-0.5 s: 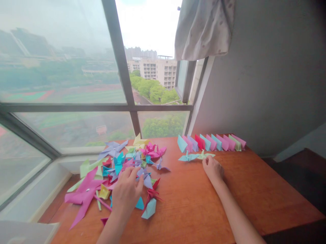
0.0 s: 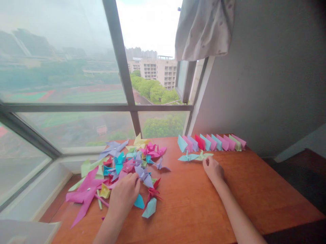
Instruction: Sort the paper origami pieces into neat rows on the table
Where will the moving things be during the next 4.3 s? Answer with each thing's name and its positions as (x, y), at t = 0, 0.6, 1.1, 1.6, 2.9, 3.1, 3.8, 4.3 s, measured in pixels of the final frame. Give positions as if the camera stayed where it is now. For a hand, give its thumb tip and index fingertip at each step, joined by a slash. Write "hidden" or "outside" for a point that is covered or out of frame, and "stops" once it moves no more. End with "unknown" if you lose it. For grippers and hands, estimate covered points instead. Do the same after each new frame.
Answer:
lavender paper crane: (144, 176) (167, 175) (206, 163) (217, 159) stops
lavender paper crane: (159, 166) (159, 166) (159, 166) (159, 166) (199, 167) (228, 161) (228, 156) (229, 156)
left hand: (137, 180)/(137, 182) (161, 184)/(164, 184) (159, 181)/(161, 178) (148, 171)/(149, 164) (168, 177)/(171, 175) (159, 179)/(161, 177) (143, 184)/(144, 184) (147, 194)/(147, 199)
right hand: (205, 160)/(206, 163) (169, 191)/(168, 184) (209, 167)/(209, 168) (220, 161)/(220, 163) (204, 171)/(205, 173) (230, 165)/(232, 169) (230, 161)/(231, 161) (216, 167)/(216, 167)

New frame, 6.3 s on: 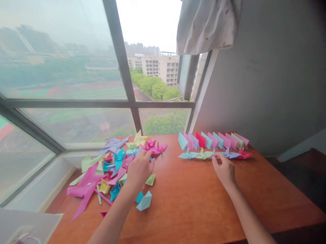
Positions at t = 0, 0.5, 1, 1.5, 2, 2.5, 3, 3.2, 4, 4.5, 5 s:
pink paper crane: (158, 149) (161, 152) (181, 173) (186, 175) (198, 164) stops
pink paper crane: (145, 147) (145, 147) (145, 147) (145, 147) (145, 147) (148, 146) (153, 147) (172, 156) (218, 167) (215, 162) (214, 162)
left hand: (153, 160)/(153, 155) (165, 144)/(163, 139) (175, 164)/(176, 165) (183, 178)/(185, 177) (158, 160)/(160, 158) (148, 142)/(147, 142) (151, 144)/(151, 147) (167, 157)/(168, 157) (182, 183)/(186, 181) (151, 157)/(151, 155) (154, 141)/(152, 141)
right hand: (214, 158)/(213, 157) (193, 169)/(190, 168) (181, 180)/(181, 172) (186, 182)/(183, 180) (201, 168)/(199, 166) (199, 166)/(199, 163) (199, 172)/(199, 166) (180, 177)/(178, 168) (220, 172)/(220, 172) (217, 168)/(218, 166) (220, 178)/(220, 175)

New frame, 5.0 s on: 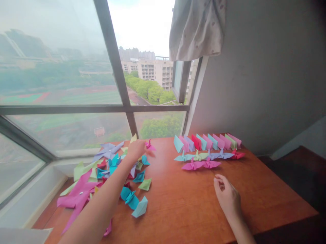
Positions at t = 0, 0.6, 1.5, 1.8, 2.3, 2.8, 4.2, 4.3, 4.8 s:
pink paper crane: (149, 146) (191, 179) (223, 162) stops
pink paper crane: (124, 168) (124, 168) (124, 168) (124, 168) (124, 168) (136, 172) (236, 162) stops
left hand: (150, 145)/(147, 145) (186, 187)/(187, 191) (150, 204)/(151, 207) (125, 195)/(127, 192) (116, 175)/(114, 176) (132, 182)/(132, 179) (137, 191)/(137, 186) (126, 180)/(127, 175) (135, 165)/(135, 167)
right hand: (215, 179)/(216, 177) (188, 186)/(188, 182) (225, 167)/(224, 167) (226, 173)/(227, 170) (205, 187)/(205, 182) (183, 192)/(182, 185) (238, 170)/(238, 167) (232, 173)/(232, 171) (195, 182)/(193, 178)

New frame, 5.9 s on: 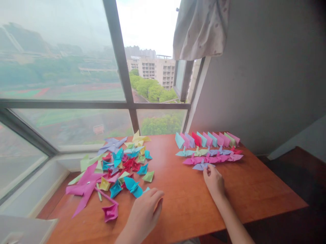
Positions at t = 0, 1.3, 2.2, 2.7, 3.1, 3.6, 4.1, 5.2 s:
teal paper crane: (118, 157) (119, 159) (203, 185) (219, 166) stops
light blue paper crane: (130, 150) (130, 150) (130, 150) (130, 150) (130, 150) (130, 150) (132, 150) (227, 175)
left hand: (159, 199)/(165, 201) (115, 155)/(115, 153) (171, 193)/(177, 191) (150, 205)/(155, 205) (117, 197)/(119, 191) (103, 184)/(103, 179) (132, 152)/(131, 150) (184, 204)/(191, 201)
right hand: (205, 168)/(205, 170) (188, 187)/(185, 183) (207, 189)/(208, 192) (222, 169)/(223, 173) (223, 175)/(226, 173) (215, 182)/(216, 181) (199, 185)/(198, 183) (228, 183)/(230, 187)

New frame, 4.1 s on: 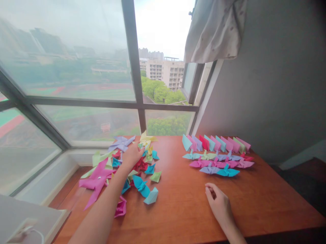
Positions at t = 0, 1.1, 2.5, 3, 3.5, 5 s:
light blue paper crane: (141, 148) (238, 181) (245, 169) stops
teal paper crane: (142, 186) (142, 186) (142, 186) (174, 181) (223, 188) (260, 169)
light blue paper boat: (151, 197) (151, 197) (151, 197) (151, 197) (151, 197) (159, 196)
left hand: (141, 150)/(141, 148) (193, 206)/(200, 203) (134, 194)/(133, 187) (167, 183)/(168, 183) (194, 203)/(198, 201) (157, 202)/(160, 191)
right hand: (208, 188)/(206, 187) (238, 190)/(240, 194) (196, 189)/(193, 188) (180, 202)/(177, 190) (227, 195)/(225, 190) (261, 173)/(261, 172)

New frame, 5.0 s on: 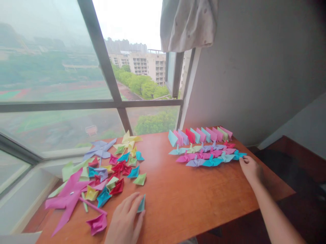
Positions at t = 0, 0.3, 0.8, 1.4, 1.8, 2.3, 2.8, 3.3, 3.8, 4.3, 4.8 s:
light blue paper boat: (141, 204) (142, 204) (149, 211) (194, 176) (196, 175) (193, 177) stops
magenta paper boat: (97, 224) (97, 224) (97, 224) (97, 224) (97, 224) (110, 225) (155, 216) (201, 174) stops
light green paper boat: (140, 180) (140, 180) (140, 180) (140, 180) (140, 180) (140, 180) (140, 180) (140, 180) (140, 180) (171, 203) (211, 176)
left hand: (140, 211)/(143, 198) (140, 211)/(144, 200) (142, 221)/(153, 210) (119, 220)/(122, 207) (88, 233)/(85, 219) (108, 224)/(107, 216) (149, 217)/(151, 207) (119, 209)/(120, 198) (133, 187)/(135, 183) (159, 202)/(164, 198) (127, 180)/(128, 179)
right hand: (241, 159)/(241, 158) (238, 167)/(239, 163) (163, 212)/(158, 201) (197, 184)/(198, 184) (199, 182)/(200, 183) (195, 186)/(198, 183) (164, 223)/(161, 226) (204, 183)/(203, 180) (204, 188)/(203, 181) (179, 209)/(176, 210) (215, 182)/(215, 179)

